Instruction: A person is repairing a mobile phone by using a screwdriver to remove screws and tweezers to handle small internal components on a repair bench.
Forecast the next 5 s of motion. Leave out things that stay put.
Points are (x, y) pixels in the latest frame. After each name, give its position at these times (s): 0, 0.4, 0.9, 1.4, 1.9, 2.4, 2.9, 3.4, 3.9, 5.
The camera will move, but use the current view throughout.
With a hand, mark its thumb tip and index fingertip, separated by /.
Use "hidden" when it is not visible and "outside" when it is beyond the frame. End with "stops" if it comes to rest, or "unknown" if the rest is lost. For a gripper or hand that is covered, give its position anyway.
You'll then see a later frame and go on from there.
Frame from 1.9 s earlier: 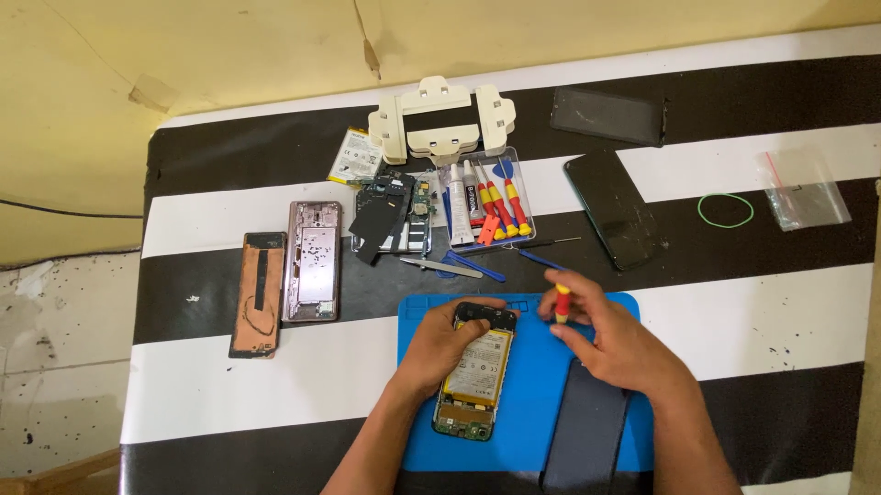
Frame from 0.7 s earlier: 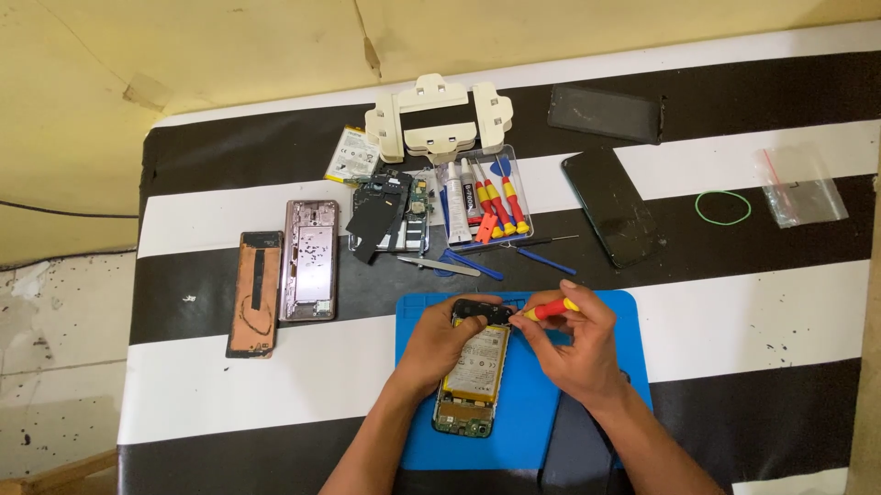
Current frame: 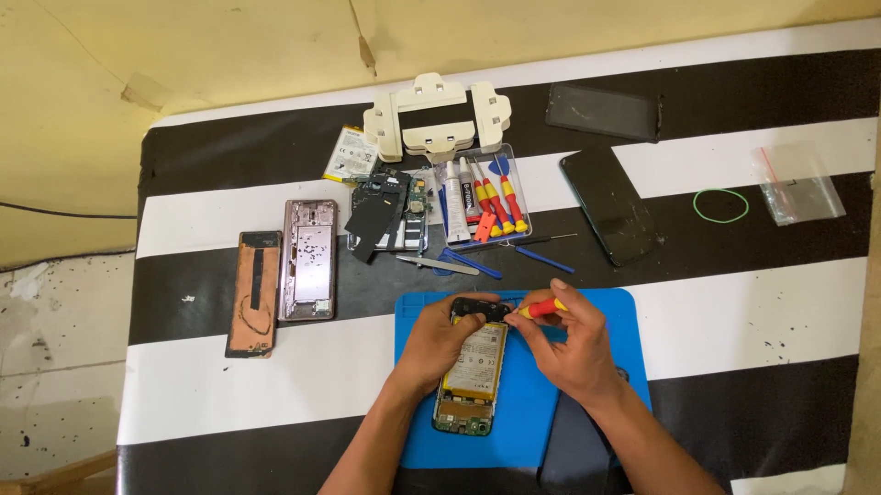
red and yellow screwdriver: (538, 308) (524, 321) (523, 321) (528, 314) (529, 315) (534, 309) (529, 312) (538, 304) (541, 311) (569, 300)
left hand: (483, 317)/(496, 302) (483, 317)/(497, 300) (485, 319)/(497, 301) (463, 294)/(495, 295) (461, 287)/(496, 295) (457, 286)/(494, 294) (472, 302)/(490, 296) (486, 313)/(495, 298) (496, 323)/(495, 305) (498, 325)/(498, 305)
right hand: (520, 316)/(559, 280) (514, 327)/(525, 302) (522, 324)/(522, 303) (522, 321)/(529, 293) (529, 320)/(535, 294) (523, 321)/(540, 285) (525, 319)/(531, 291) (520, 321)/(548, 274) (525, 318)/(556, 274) (550, 313)/(591, 260)

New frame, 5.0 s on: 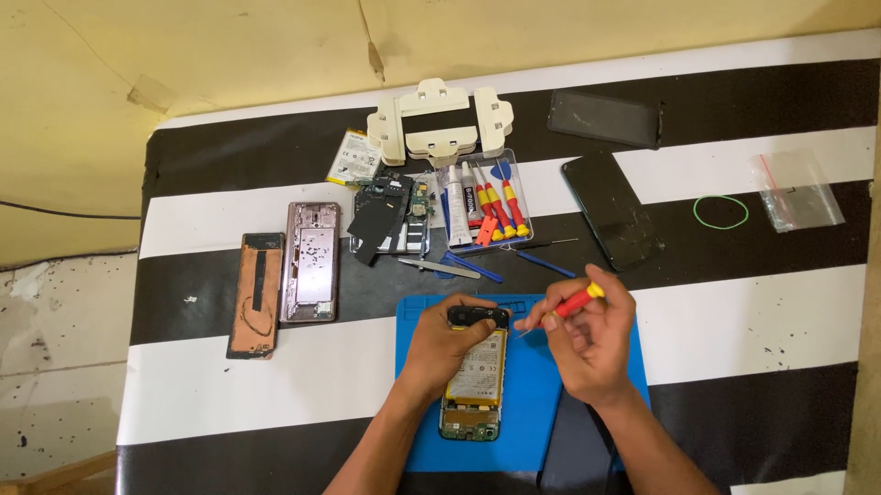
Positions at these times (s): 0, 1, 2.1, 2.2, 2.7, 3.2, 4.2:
red and yellow screwdriver: (570, 304) (558, 292) (593, 284) (595, 283) (509, 266) (568, 265) (548, 303)
left hand: (498, 329)/(498, 308) (497, 331)/(499, 309) (497, 331)/(499, 309) (497, 331)/(499, 309) (495, 331)/(496, 309) (489, 328)/(499, 307) (465, 324)/(494, 303)
right hand: (551, 317)/(592, 264) (542, 313)/(540, 294) (548, 310)/(563, 292) (548, 309)/(564, 293) (549, 306)/(557, 282) (548, 325)/(557, 259) (532, 321)/(561, 255)

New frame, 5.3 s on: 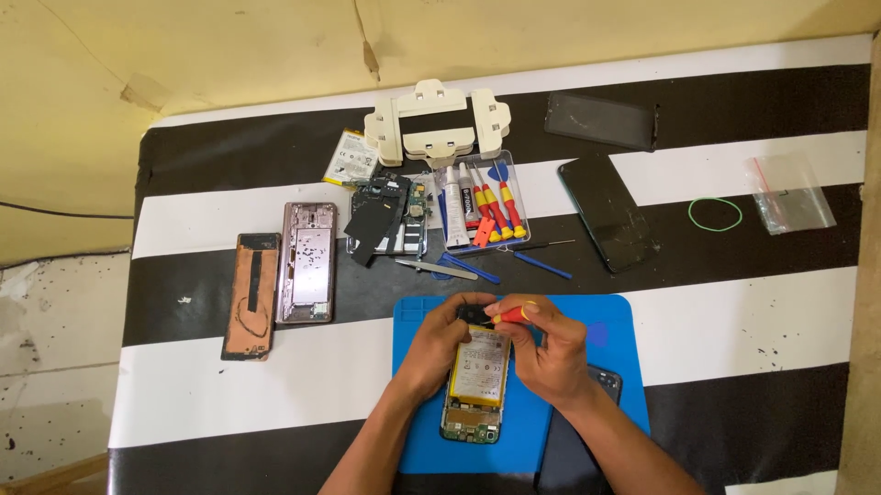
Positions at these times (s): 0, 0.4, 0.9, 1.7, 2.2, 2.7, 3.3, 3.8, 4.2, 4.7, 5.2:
red and yellow screwdriver: (511, 316) (500, 326) (506, 312) (507, 316) (505, 312) (501, 319) (501, 315) (509, 311) (513, 309) (515, 303) (532, 291)
left hand: (467, 341)/(493, 302) (464, 348)/(492, 304) (464, 352)/(494, 301) (456, 304)/(489, 292) (459, 299)/(490, 288) (456, 297)/(490, 287) (460, 300)/(492, 291) (470, 318)/(492, 296) stops
right hand: (507, 320)/(524, 301) (489, 335)/(497, 325) (505, 316)/(516, 299) (501, 332)/(518, 310) (501, 319)/(512, 298) (488, 343)/(506, 319) (490, 338)/(510, 312) (510, 316)/(525, 299) (515, 314)/(528, 293) (509, 313)/(532, 281) (519, 309)/(561, 271)

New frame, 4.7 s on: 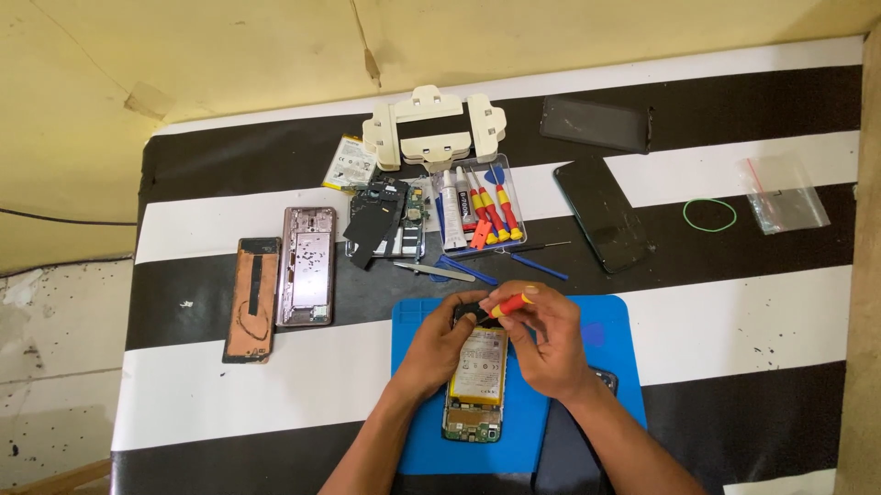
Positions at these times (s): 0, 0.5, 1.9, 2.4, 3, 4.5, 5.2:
red and yellow screwdriver: (509, 304) (526, 292) (587, 297) (600, 292) (614, 267) (608, 263) (550, 323)
left hand: (473, 322)/(488, 299) (471, 324)/(487, 298) (468, 325)/(491, 303) (466, 335)/(488, 298) (475, 345)/(488, 308) (492, 334)/(505, 322) (479, 330)/(491, 304)
right hand: (504, 314)/(526, 282) (514, 309)/(554, 272) (545, 306)/(552, 304) (551, 296)/(561, 289) (568, 280)/(592, 260) (587, 272)/(586, 262) (550, 330)/(544, 321)

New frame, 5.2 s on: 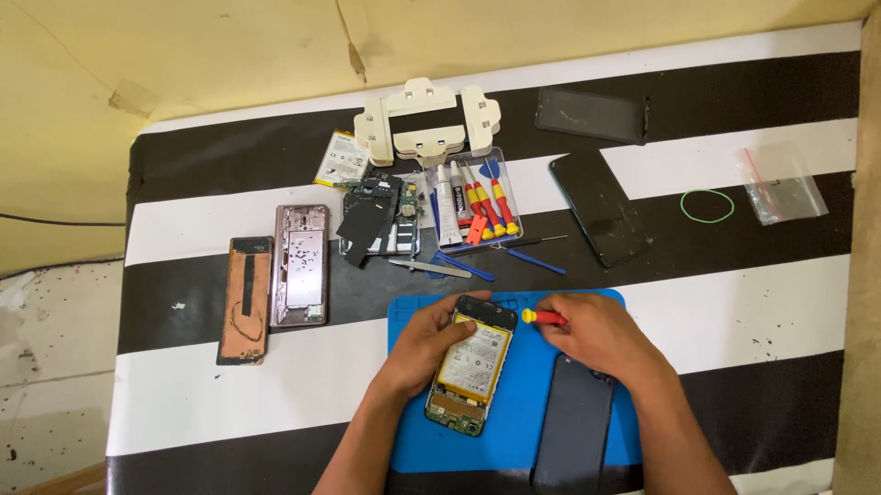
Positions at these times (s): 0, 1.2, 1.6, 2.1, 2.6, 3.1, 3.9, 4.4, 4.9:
red and yellow screwdriver: (548, 318) (540, 299) (524, 306) (495, 324) (501, 315) (503, 312) (501, 316) (501, 320) (511, 308)
opened phone with yellow-edged battery: (472, 364) (476, 378) stops
left hand: (476, 327)/(488, 300) (487, 332)/(494, 328) (492, 328)/(497, 331) (491, 333)/(497, 334) (492, 328)/(495, 336) (490, 332)/(491, 338) stops
right hand: (548, 325)/(542, 316) (508, 310)/(580, 255) (494, 314)/(553, 273) (472, 328)/(493, 299) (498, 319)/(506, 295) (501, 314)/(505, 286) (490, 320)/(495, 289) (498, 328)/(508, 296) (502, 320)/(522, 274)

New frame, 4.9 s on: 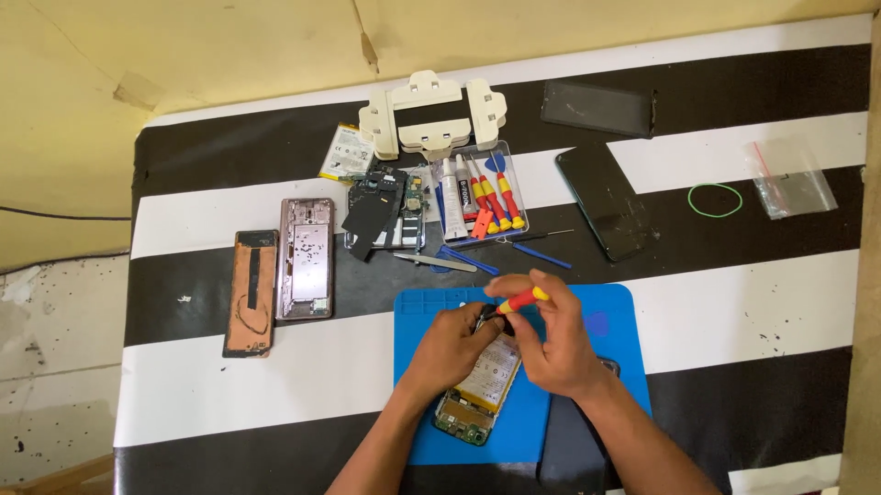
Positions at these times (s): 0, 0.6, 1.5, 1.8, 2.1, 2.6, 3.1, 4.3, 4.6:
red and yellow screwdriver: (518, 301) (515, 303) (532, 286) (529, 287) (531, 285) (537, 273) (534, 281) (517, 305) (521, 303)
right hand: (509, 314)/(530, 268) (507, 310)/(528, 272) (520, 300)/(564, 247) (518, 303)/(561, 247) (517, 302)/(563, 242) (520, 292)/(563, 233) (517, 302)/(565, 241) (497, 323)/(525, 275) (510, 319)/(534, 269)

